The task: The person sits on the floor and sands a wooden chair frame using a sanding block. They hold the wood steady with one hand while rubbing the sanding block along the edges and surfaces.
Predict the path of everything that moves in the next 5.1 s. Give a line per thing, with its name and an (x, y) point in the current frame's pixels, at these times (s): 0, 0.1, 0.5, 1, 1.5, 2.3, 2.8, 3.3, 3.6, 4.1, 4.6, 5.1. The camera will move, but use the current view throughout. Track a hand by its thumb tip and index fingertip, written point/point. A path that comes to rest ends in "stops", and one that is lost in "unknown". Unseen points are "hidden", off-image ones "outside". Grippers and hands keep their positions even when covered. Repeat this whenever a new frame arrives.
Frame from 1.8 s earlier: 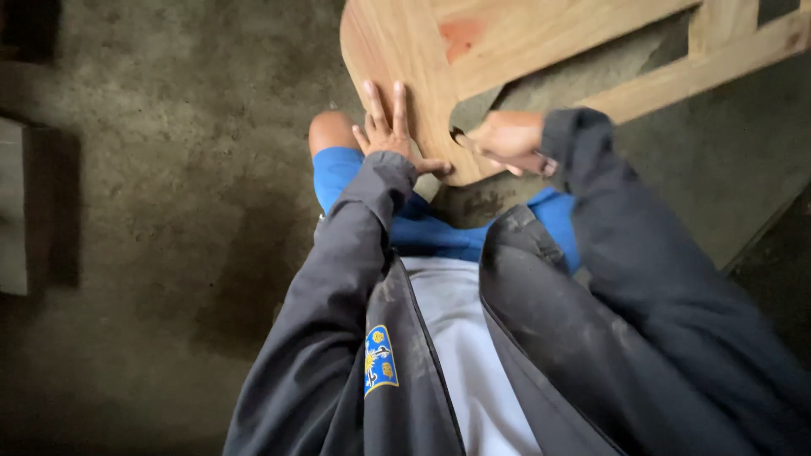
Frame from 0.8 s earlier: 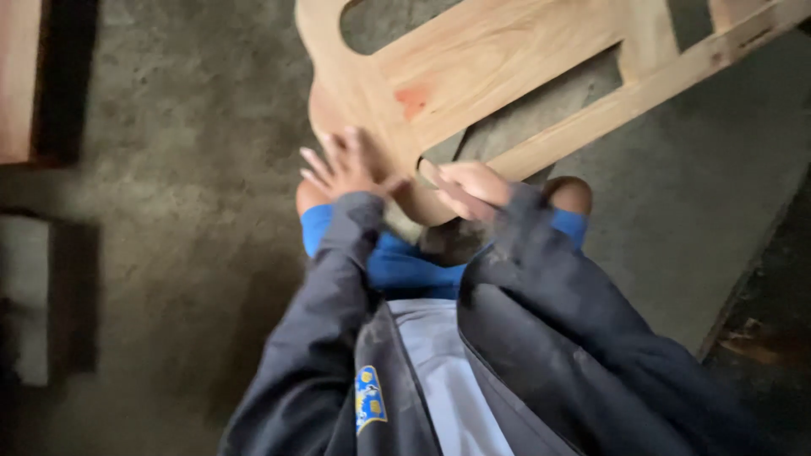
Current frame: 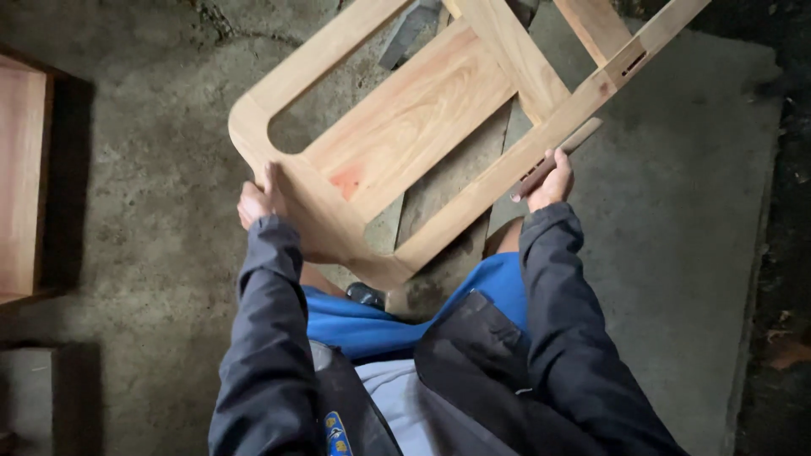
wooden chair frame: (437, 101) (438, 104) (440, 124) (452, 134) (447, 138) (445, 132) (432, 122) (429, 114) (422, 121) (426, 129) stops
sandpaper-wrapped sanding stick: (555, 160) (560, 160) (565, 162) (562, 169) (419, 226) (350, 223) (348, 213) (365, 205) (348, 213) (335, 213) (345, 207) (318, 204)
left hand: (272, 163)/(265, 193) (273, 174)/(273, 203) (281, 217)/(289, 235) (311, 226)/(297, 243) (316, 209)/(278, 213) (298, 214)/(285, 217) (299, 214)/(297, 230) (301, 210)/(300, 225) stops
right hand: (560, 146)/(549, 150) (567, 148)/(554, 151) (567, 149)/(555, 153) (570, 145)/(575, 133) (418, 237)/(420, 236) (340, 228)/(329, 216) (331, 216)/(345, 214) (337, 217)/(352, 227) (329, 219)/(348, 228) (311, 213)/(324, 225) (320, 204)/(329, 211) (298, 207)/(301, 215)

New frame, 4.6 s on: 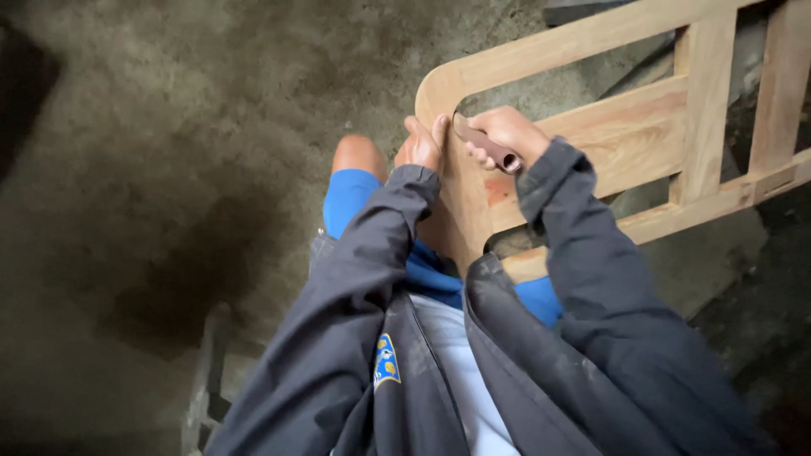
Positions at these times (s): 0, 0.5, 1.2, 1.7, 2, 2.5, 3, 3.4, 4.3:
sandpaper-wrapped sanding stick: (488, 146) (482, 128) (486, 116) (504, 112) (505, 113) (483, 112) (487, 124) (471, 138) (494, 161)
right hand: (469, 124)/(468, 136) (460, 115)/(454, 125) (471, 118)/(474, 110) (486, 109)/(464, 111) (486, 108)/(462, 109) (469, 105)/(474, 100) (472, 117)/(485, 110) (463, 120)/(464, 129) (481, 146)/(485, 171)

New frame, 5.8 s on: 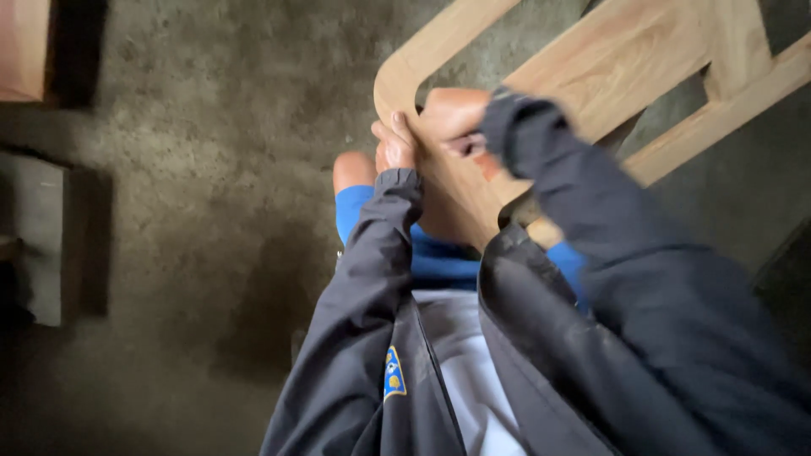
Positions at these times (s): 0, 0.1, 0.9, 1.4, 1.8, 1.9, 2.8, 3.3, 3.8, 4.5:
sandpaper-wrapped sanding stick: (459, 142) (452, 133) (466, 126) (443, 119) (451, 115) (460, 120) (440, 106) (456, 88) (452, 102) (450, 78)
left hand: (397, 115)/(392, 133) (397, 114)/(392, 132) (398, 115)/(391, 130) (396, 109)/(392, 128) (396, 107)/(391, 125) (399, 108)/(392, 126) (400, 107)/(397, 126) (409, 102)/(368, 75) (425, 102)/(428, 81) (422, 130)/(368, 95)
right hand: (428, 126)/(452, 139) (458, 129)/(452, 141) (430, 117)/(436, 111) (430, 109)/(437, 106) (424, 110)/(437, 105) (424, 104)/(435, 99) (427, 107)/(442, 97) (472, 97)/(426, 98) (436, 89)/(428, 100) (425, 86)/(422, 105)

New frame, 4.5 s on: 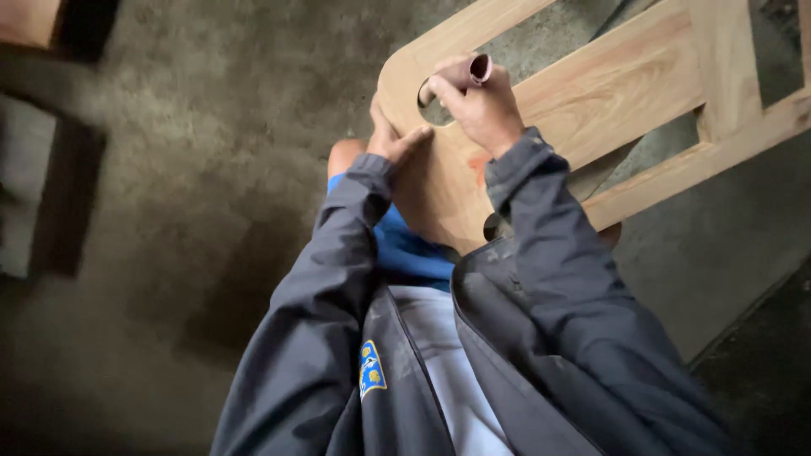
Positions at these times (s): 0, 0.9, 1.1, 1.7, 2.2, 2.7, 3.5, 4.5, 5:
sandpaper-wrapped sanding stick: (459, 76) (458, 81) (449, 93) (446, 82) (457, 74) (447, 82) (442, 95) (439, 105) (449, 110)
left hand: (427, 129)/(379, 91) (429, 127)/(385, 92) (429, 131)/(385, 101) (428, 130)/(383, 101) (428, 129)/(385, 101) (427, 131)/(387, 103) (438, 143)/(387, 97) (433, 136)/(384, 100) (431, 137)/(383, 101)
right hand: (434, 81)/(428, 98) (433, 78)/(436, 101) (426, 95)/(427, 92) (425, 88)/(430, 112) (436, 71)/(428, 89) (423, 87)/(424, 94) (421, 96)/(437, 97) (422, 116)/(422, 108) (423, 115)/(424, 110)

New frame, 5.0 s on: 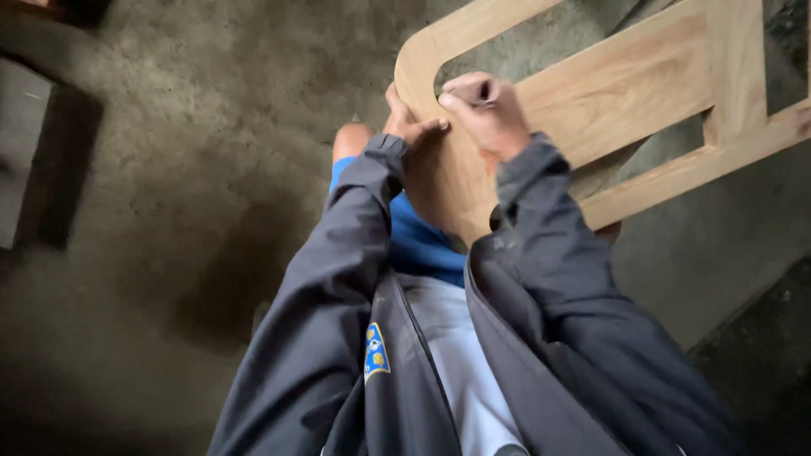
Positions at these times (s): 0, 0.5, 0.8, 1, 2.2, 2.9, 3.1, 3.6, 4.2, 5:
wooden chair frame: (631, 84) (629, 85) (636, 85) (635, 84) (651, 75) (657, 76) (661, 74) (656, 79) (662, 71) (648, 78)
sandpaper-wrapped sanding stick: (471, 92) (468, 101) (480, 106) (479, 107) (488, 107) (474, 76) (469, 80) (464, 59) (473, 47) (478, 62)
right hand: (444, 96)/(446, 91) (448, 106)/(445, 99) (458, 114)/(451, 106) (456, 113)/(450, 109) (464, 118)/(453, 102) (445, 90)/(443, 80) (440, 94)/(443, 85) (440, 65)/(452, 80) (452, 49)/(451, 68) (453, 68)/(447, 76)

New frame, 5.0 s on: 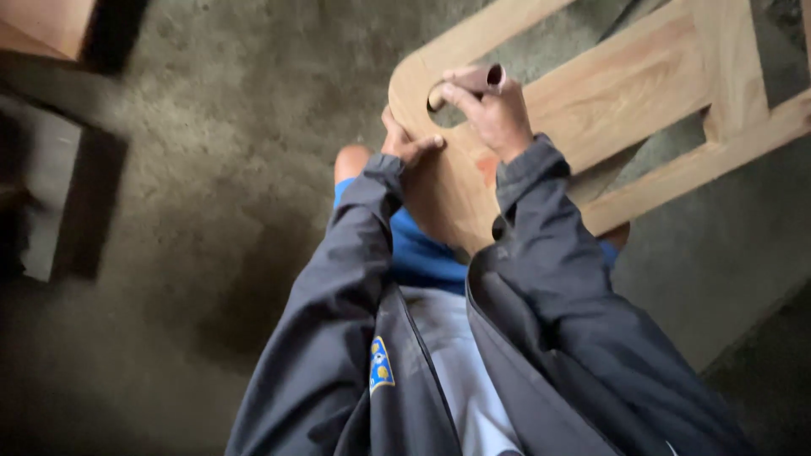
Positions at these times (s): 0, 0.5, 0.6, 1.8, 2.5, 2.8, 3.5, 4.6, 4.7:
wooden chair frame: (627, 86) (637, 84) (633, 89) (717, 96) (717, 96) (717, 96) (717, 96) (609, 78) (604, 81)
sandpaper-wrapped sanding stick: (469, 81) (455, 106) (466, 109) (548, 66) (599, 72) (625, 117) (565, 93) (484, 127) (474, 124)
left hand: (440, 139)/(395, 102) (444, 138)/(394, 100) (444, 139)/(396, 103) (490, 101)/(487, 84) (564, 131)/(530, 111) (586, 172)/(555, 205) (511, 148)/(488, 151) (410, 117)/(414, 141) (411, 118)/(414, 143)
right hand: (445, 89)/(440, 96) (432, 119)/(434, 103) (435, 121)/(436, 108) (515, 93)/(510, 74) outside/(643, 42) (715, 21)/(682, 55) (610, 18)/(583, 74) (465, 109)/(472, 128) (455, 106)/(459, 122)

